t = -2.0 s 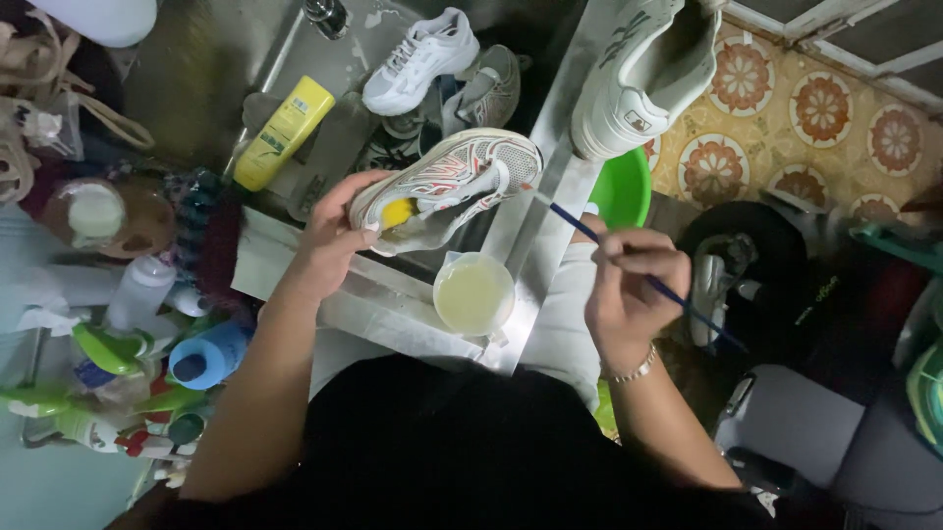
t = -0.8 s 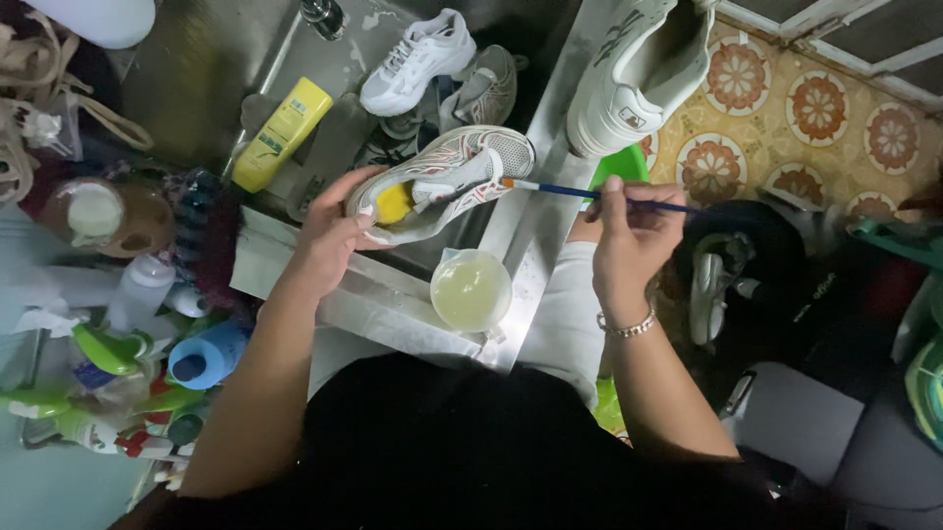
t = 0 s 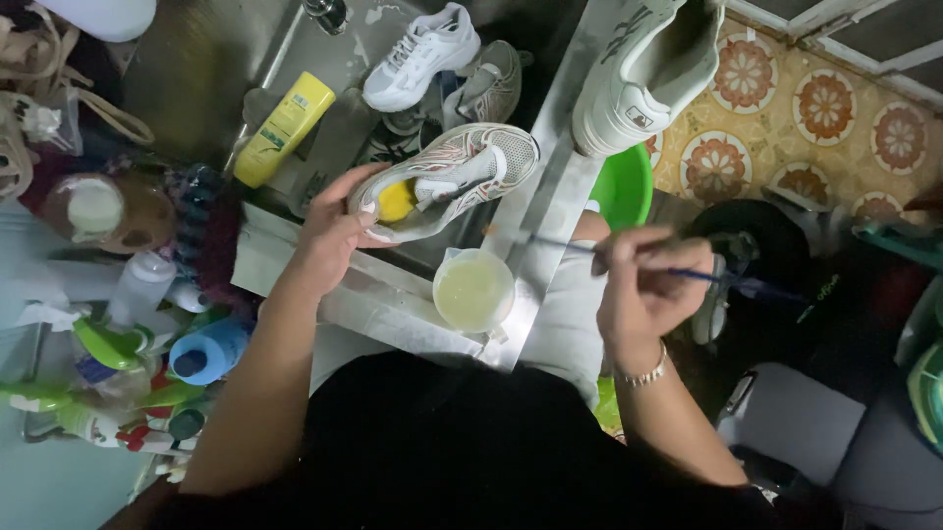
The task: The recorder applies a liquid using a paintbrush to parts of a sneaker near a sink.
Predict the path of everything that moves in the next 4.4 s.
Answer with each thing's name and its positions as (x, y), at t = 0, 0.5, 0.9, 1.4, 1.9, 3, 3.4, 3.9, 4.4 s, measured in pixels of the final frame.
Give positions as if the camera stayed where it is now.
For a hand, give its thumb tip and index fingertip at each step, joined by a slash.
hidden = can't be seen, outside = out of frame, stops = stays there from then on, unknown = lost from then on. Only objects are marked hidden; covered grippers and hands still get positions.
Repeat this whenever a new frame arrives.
blue-handled paintbrush: (626, 261) (555, 272) (618, 197) (624, 211) (634, 255) (608, 194) (622, 222) (528, 309) (639, 219)
left hand: (369, 216)/(387, 166) (371, 221)/(387, 168) (369, 217)/(386, 167) (370, 217)/(386, 168) (370, 220)/(387, 168) (371, 227)/(387, 172) (375, 238)/(393, 174) (365, 197)/(384, 169) (371, 199)/(386, 167)
right hand: (627, 239)/(660, 253) (520, 278)/(537, 277) (628, 180)/(653, 192) (604, 197)/(629, 207) (613, 234)/(645, 247) (607, 181)/(628, 196) (605, 203)/(625, 217) (491, 309)/(501, 307) (619, 198)/(645, 209)

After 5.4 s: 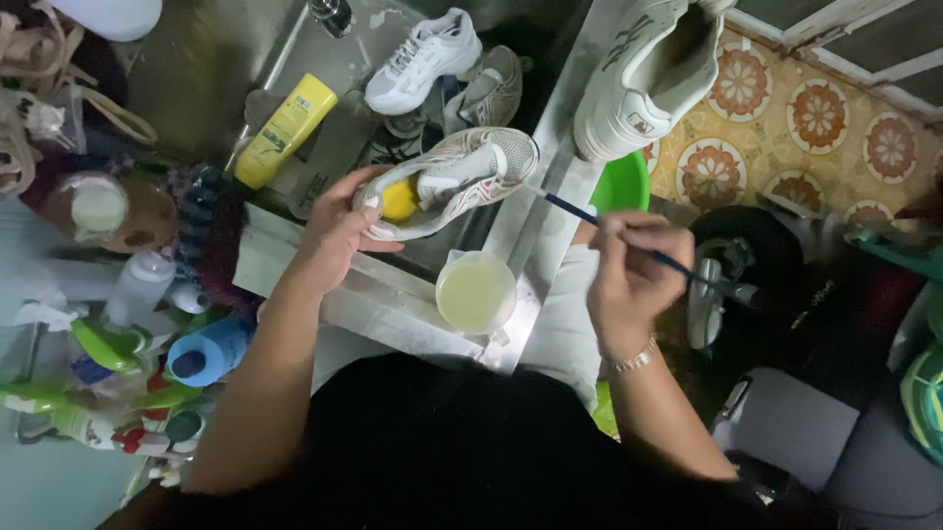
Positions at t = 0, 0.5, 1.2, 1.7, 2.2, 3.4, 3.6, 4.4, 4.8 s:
white mesh sneaker with red trim and yellow insole: (448, 181) (447, 185) (448, 186) (438, 175) (433, 104) (441, 109) stops
blue-handled paintbrush: (626, 240) (540, 308) (596, 221) (606, 227) (566, 210) (467, 245) (453, 231) hidden hidden
clear plastic measuring cup of yellowish liquid: (476, 291) (476, 291) (476, 291) (476, 291) (476, 291) (445, 269) (419, 256) outside outside
left hand: (375, 213)/(389, 171) (377, 217)/(389, 173) (379, 221)/(393, 174) (362, 197)/(375, 168) (392, 124)/(398, 122) (444, 331)/(410, 225) (412, 316)/(346, 199) (295, 233)/(284, 223) (332, 275)/(309, 232)
right hand: (604, 224)/(626, 233) (504, 309)/(512, 307) (583, 210)/(599, 216) (580, 213)/(601, 219) (589, 226)/(593, 225) (417, 321)/(436, 232) (405, 306)/(417, 204) outside outside

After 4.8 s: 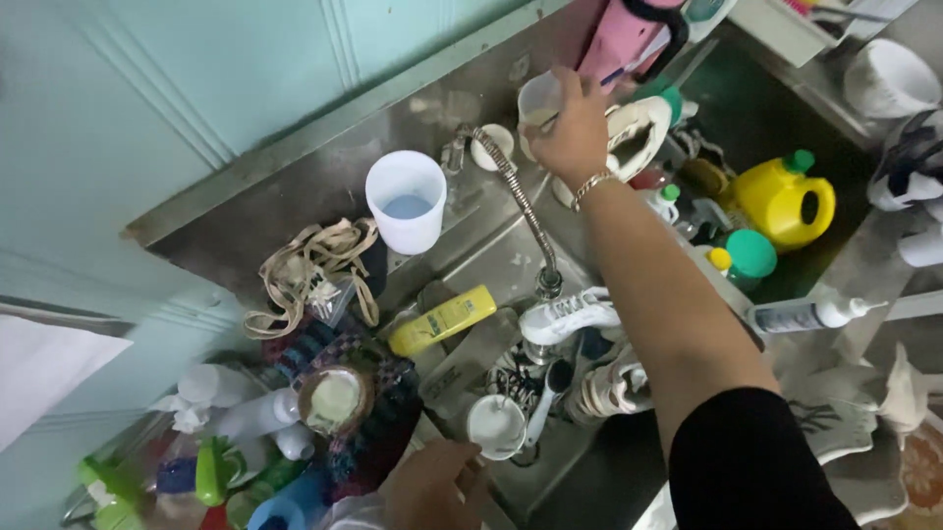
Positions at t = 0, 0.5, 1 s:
clear plastic measuring cup of yellowish liquid: (542, 112) (542, 143) (542, 143)
left hand: (479, 509)/(476, 455) (484, 484)/(477, 455) (511, 384)/(511, 364)
right hand: (525, 130)/(554, 67) (546, 123)/(559, 93) (575, 471)/(561, 440)

